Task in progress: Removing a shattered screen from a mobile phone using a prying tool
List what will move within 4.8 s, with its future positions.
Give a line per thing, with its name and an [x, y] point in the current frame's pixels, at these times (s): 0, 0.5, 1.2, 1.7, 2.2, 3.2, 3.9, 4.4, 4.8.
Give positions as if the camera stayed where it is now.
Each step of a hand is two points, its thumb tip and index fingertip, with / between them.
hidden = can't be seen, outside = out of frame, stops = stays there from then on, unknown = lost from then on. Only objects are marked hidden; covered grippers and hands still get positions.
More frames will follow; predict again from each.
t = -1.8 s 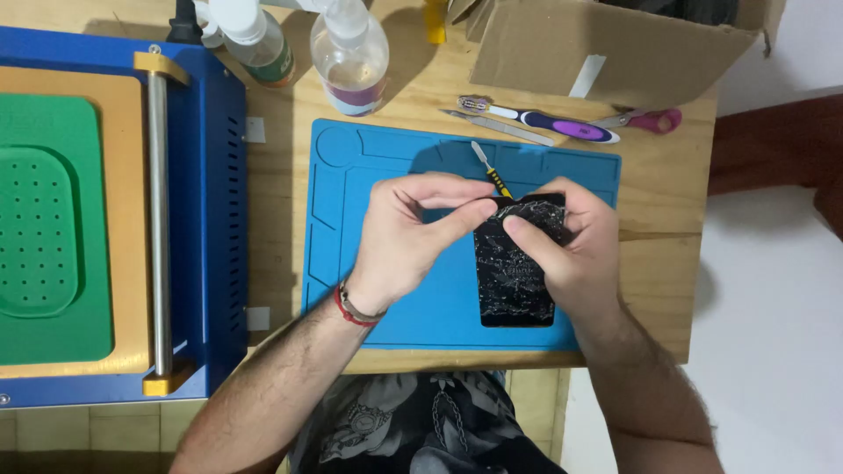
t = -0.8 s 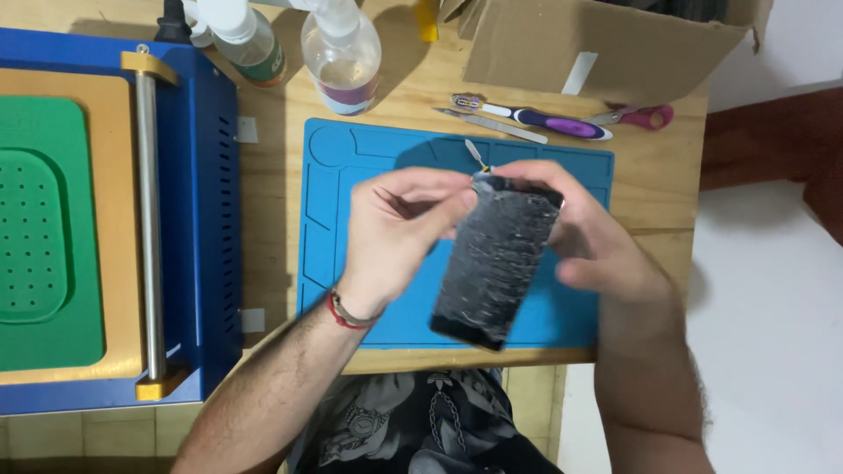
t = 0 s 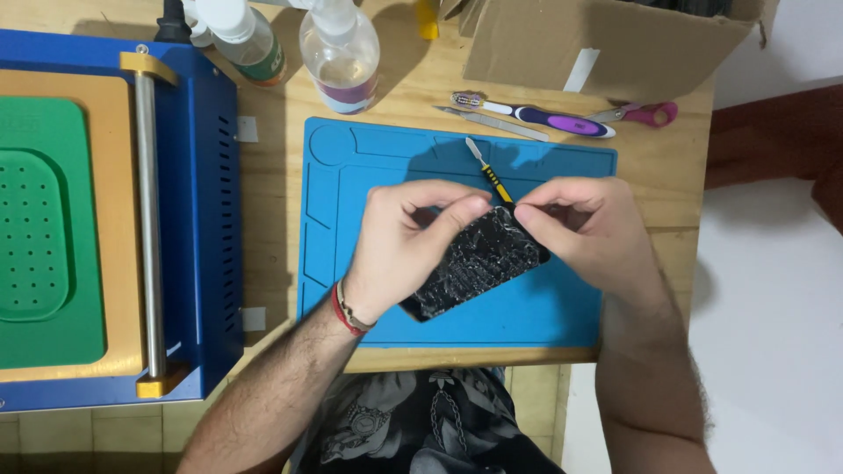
shattered black phone screen: [476, 261] [469, 271] [475, 266] [481, 266] [490, 258] [499, 100] [557, 123] [540, 114] [541, 123]
left hand: [486, 197]/[490, 195] [486, 227]/[491, 216] [483, 213]/[488, 205] [490, 210]/[497, 207] [475, 207]/[485, 206] [465, 204]/[455, 178] [493, 226]/[484, 222] [487, 219]/[482, 225] [483, 219]/[483, 233]
right hand: [520, 212]/[515, 219] [501, 217]/[498, 223] [503, 203]/[496, 217] [507, 198]/[501, 214] [513, 191]/[495, 196] [513, 202]/[497, 224] [483, 230]/[494, 196] [476, 220]/[508, 195] [475, 226]/[502, 214]

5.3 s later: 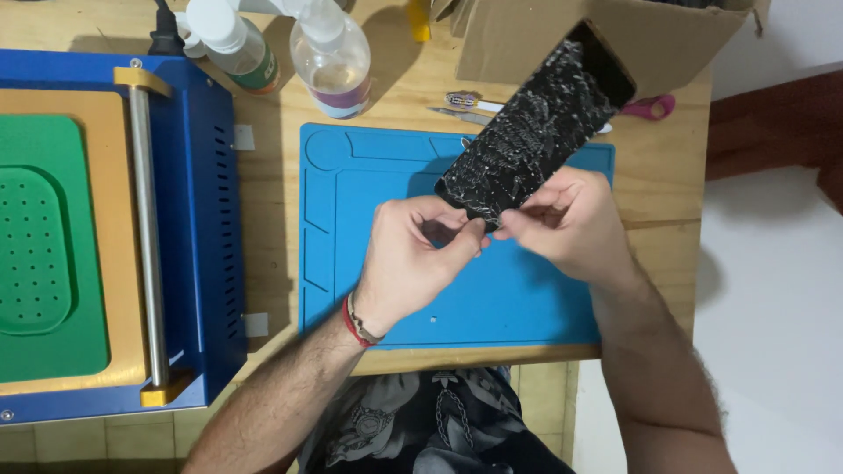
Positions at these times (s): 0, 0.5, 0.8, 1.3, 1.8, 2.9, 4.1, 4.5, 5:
shattered black phone screen: [536, 125] [535, 126] [534, 127] [533, 127] [547, 144] [473, 269] [470, 276] stops
left hand: [481, 222]/[478, 235] [480, 220]/[475, 232] [481, 220]/[476, 233] [484, 223]/[479, 235] [458, 206]/[456, 225] [425, 193]/[517, 189] [442, 187]/[512, 192] stops
right hand: [501, 221]/[521, 219] [487, 229]/[511, 215] [490, 227]/[510, 215] [492, 229]/[510, 218] [660, 124]/[625, 112] [506, 229]/[493, 210] [482, 230]/[465, 196] [500, 225]/[481, 196] [482, 222]/[459, 198]

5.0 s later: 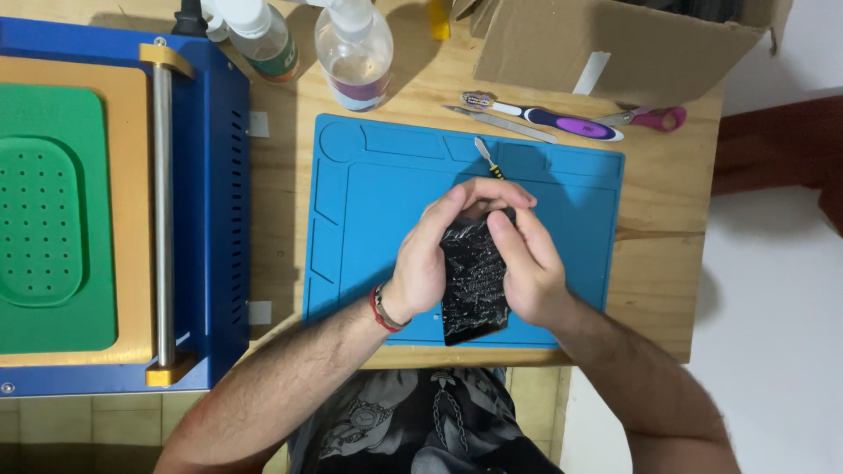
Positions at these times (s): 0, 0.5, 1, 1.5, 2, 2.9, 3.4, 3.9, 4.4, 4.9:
left hand: [460, 189]/[524, 198] [454, 184]/[525, 196] [449, 183]/[523, 196] [448, 176]/[524, 189] [443, 176]/[522, 187] [445, 177]/[524, 187] [444, 185]/[524, 195] [443, 181]/[524, 191] [435, 174]/[526, 189] [428, 173]/[523, 192]
right hand: [492, 222]/[470, 197] [481, 225]/[459, 203] [483, 229]/[460, 218] [477, 227]/[458, 204] [477, 249]/[463, 226] [469, 235]/[463, 224] [473, 223]/[461, 229] [471, 226]/[457, 216] [470, 237]/[464, 222] [462, 237]/[456, 222]

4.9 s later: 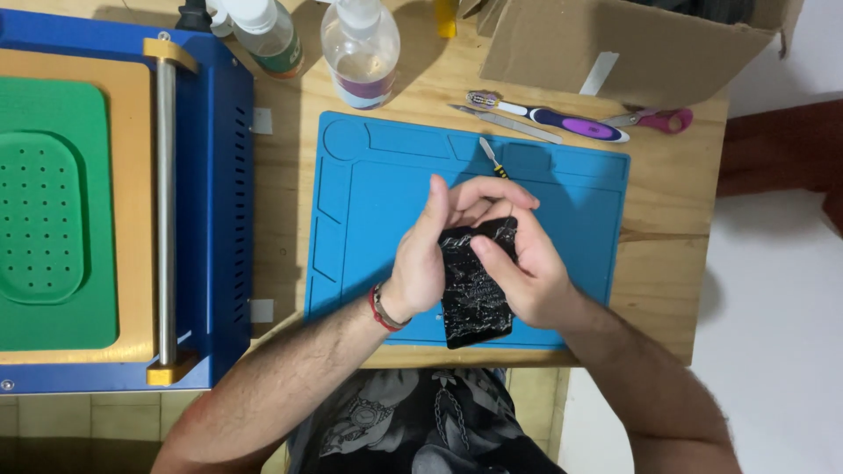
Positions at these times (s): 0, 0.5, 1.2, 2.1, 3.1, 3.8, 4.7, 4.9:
left hand: [434, 172]/[529, 193] [438, 173]/[533, 191] [439, 178]/[534, 194] [511, 213]/[533, 181] [428, 174]/[530, 191] stops
right hand: [466, 237]/[460, 222] [460, 241]/[464, 228] [480, 235]/[473, 231] [504, 223]/[481, 219] [472, 252]/[474, 237] [459, 243]/[466, 228] [465, 252]/[474, 233] [531, 279]/[471, 221]

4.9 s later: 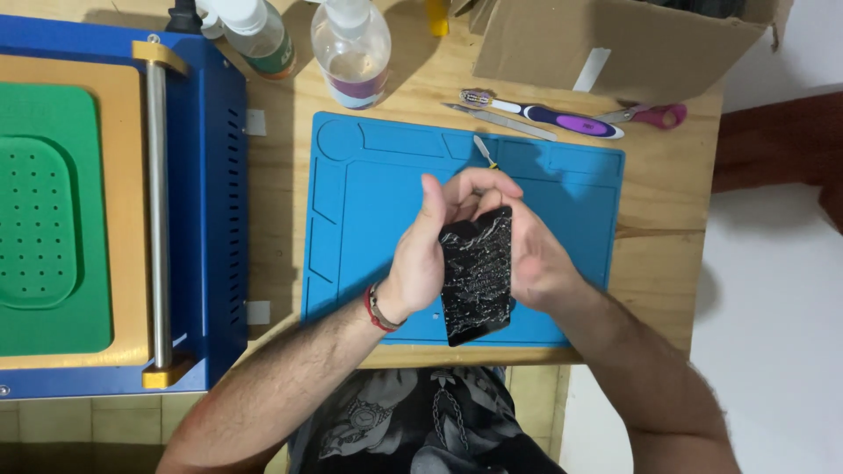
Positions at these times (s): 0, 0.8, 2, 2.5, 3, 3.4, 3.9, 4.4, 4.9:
shattered black phone screen: [477, 276] [476, 274] [480, 280] [479, 278] [477, 278] [480, 278] [473, 269] [499, 256] [500, 257]
left hand: [421, 177]/[515, 190] [428, 176]/[518, 187] [428, 176]/[534, 199] [423, 184]/[532, 202] [416, 187]/[531, 206] [416, 190]/[532, 206] [416, 167]/[537, 179] [473, 191]/[544, 176] [477, 193]/[544, 188]
right hand: [525, 277]/[466, 221] [566, 267]/[482, 218] [452, 250]/[452, 208] [456, 251]/[458, 214] [458, 250]/[449, 217] [462, 258]/[461, 216] [457, 243]/[448, 208] [498, 224]/[495, 207] [492, 207]/[491, 205]

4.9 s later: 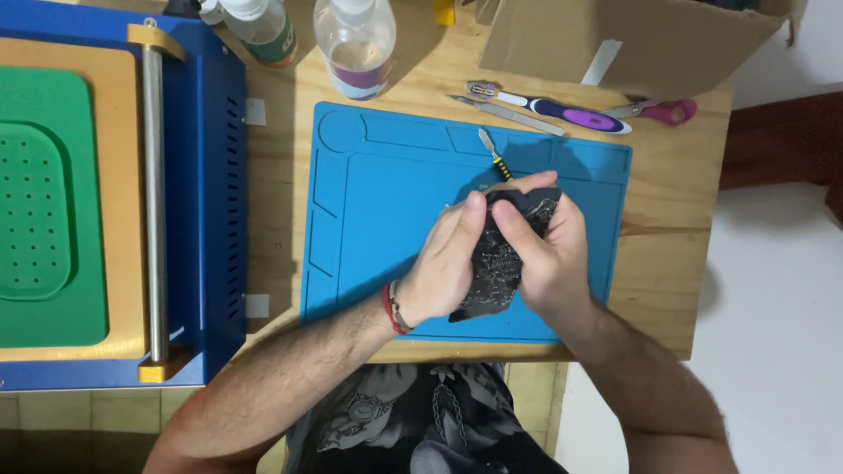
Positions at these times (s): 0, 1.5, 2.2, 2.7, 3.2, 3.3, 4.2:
left hand: [479, 188]/[548, 184] [471, 191]/[545, 185] [470, 194]/[544, 187] [468, 190]/[544, 185] [470, 205]/[548, 185] stops
right hand: [495, 203]/[494, 201] [486, 225]/[501, 201] [491, 207]/[490, 198] [479, 222]/[493, 201] [485, 234]/[492, 203] [487, 237]/[496, 203] [504, 221]/[500, 200]

